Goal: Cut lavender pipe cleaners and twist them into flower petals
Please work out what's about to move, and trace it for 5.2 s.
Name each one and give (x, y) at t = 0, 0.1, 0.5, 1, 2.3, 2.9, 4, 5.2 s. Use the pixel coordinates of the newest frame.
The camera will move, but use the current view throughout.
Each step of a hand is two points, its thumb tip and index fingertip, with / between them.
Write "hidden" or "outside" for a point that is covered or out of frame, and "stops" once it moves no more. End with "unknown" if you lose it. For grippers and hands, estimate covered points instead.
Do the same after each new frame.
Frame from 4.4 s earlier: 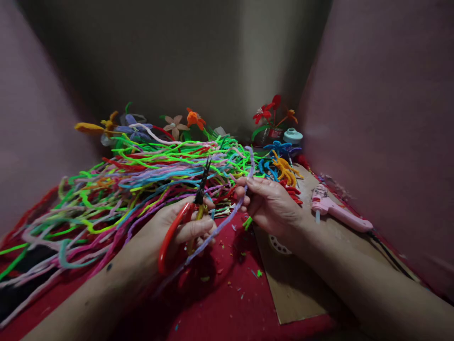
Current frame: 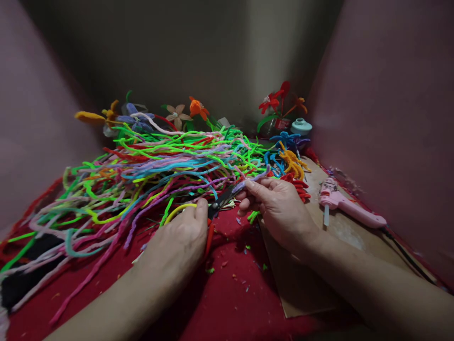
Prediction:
scissors with red and yellow handles: (214, 207) (213, 206) (213, 205) (215, 209) hidden (206, 199) (203, 194) (202, 201)
lavender pipe cleaner: (236, 189) (236, 189) (236, 191) (236, 191) (228, 199) (224, 210) stops
right hand: (244, 180)/(241, 191) (244, 180)/(242, 192) (243, 182)/(243, 194) (242, 183)/(244, 191) (239, 184)/(238, 196) (232, 202)/(233, 201) (233, 201)/(231, 200) (239, 187)/(240, 191)

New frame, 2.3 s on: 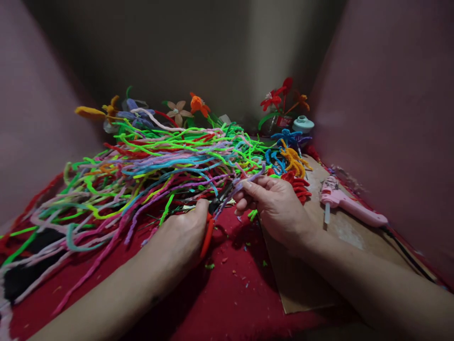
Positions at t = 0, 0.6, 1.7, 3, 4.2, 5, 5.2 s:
lavender pipe cleaner: (228, 196) (224, 206) (219, 206) (222, 203) (236, 184) stops
right hand: (240, 181)/(238, 192) (232, 198)/(233, 198) (233, 198)/(232, 197) (239, 184)/(240, 188) (245, 183)/(242, 185) stops

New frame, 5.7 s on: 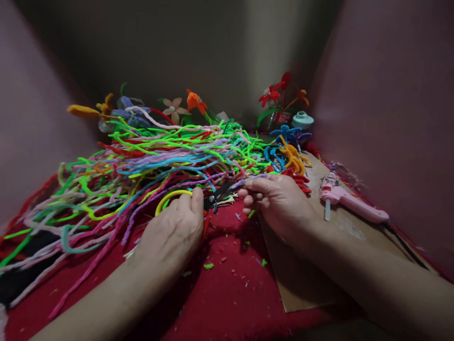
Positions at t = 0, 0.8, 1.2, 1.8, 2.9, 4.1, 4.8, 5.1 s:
scissors with red and yellow handles: (210, 199) (212, 205) (212, 203) hidden (216, 212) (218, 211) (210, 199) (205, 189)
lavender pipe cleaner: (238, 185) (241, 182) (240, 183) (227, 228) (221, 233) (217, 249) (216, 236) (217, 227)
left hand: (187, 213)/(198, 193) (190, 225)/(201, 204) (191, 224)/(203, 201) unknown
right hand: (245, 183)/(244, 186) (246, 182)/(245, 184) (245, 183)/(243, 186) (233, 190)/(236, 197) (232, 197)/(234, 201) (232, 205)/(229, 206) (226, 209)/(228, 213) (225, 197)/(228, 203)

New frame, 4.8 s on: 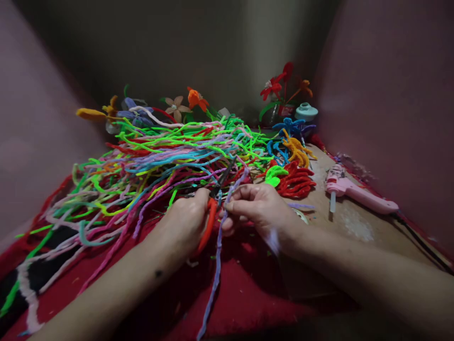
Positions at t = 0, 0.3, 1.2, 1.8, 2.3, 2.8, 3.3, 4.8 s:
scissors with red and yellow handles: (214, 193) (208, 183) (208, 185) (188, 173) (209, 196) (212, 197) (209, 196) (204, 180)
lavender pipe cleaner: (221, 227) (221, 220) (212, 215) (234, 183) (247, 174) (248, 174) (248, 173) (216, 220)
left hand: (215, 214)/(211, 211) (230, 204)/(223, 200) (227, 213)/(229, 194) (194, 187)/(194, 172) (193, 215)/(202, 190) (191, 213)/(202, 189) (187, 212)/(199, 191) (227, 203)/(223, 190)
right hand: (229, 202)/(231, 206) (228, 190)/(231, 196) (238, 179)/(238, 183) (236, 176)/(235, 180) (238, 175)/(240, 181) (240, 178)/(237, 182) (240, 176)/(238, 181) (228, 193)/(234, 192)

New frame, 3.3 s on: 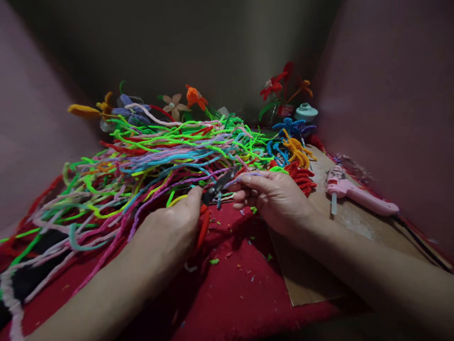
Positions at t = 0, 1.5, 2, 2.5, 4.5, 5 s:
scissors with red and yellow handles: (208, 197) (204, 181) (198, 175) (214, 204) hidden hidden
lavender pipe cleaner: (250, 174) (216, 223) (211, 221) (245, 177) stops
left hand: (185, 215)/(197, 192) (228, 205)/(223, 192) (222, 200)/(217, 184) (207, 232)/(218, 209) unknown
right hand: (241, 177)/(239, 182) (229, 195)/(235, 194) (230, 195)/(235, 196) (241, 179)/(244, 181) (242, 183)/(246, 182) (242, 184)/(244, 182)

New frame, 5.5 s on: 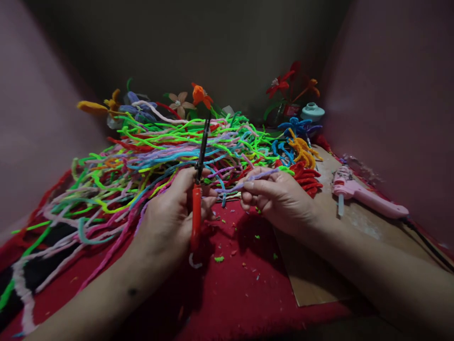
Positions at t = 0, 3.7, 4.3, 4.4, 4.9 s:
scissors with red and yellow handles: (198, 181) hidden (216, 186) (217, 187) (219, 195)
lavender pipe cleaner: (226, 191) (238, 190) (229, 202) (229, 201) (230, 195)
right hand: (242, 185)/(248, 185) (249, 180)/(258, 164) (239, 190)/(235, 190) (239, 190)/(233, 189) (238, 190)/(239, 188)

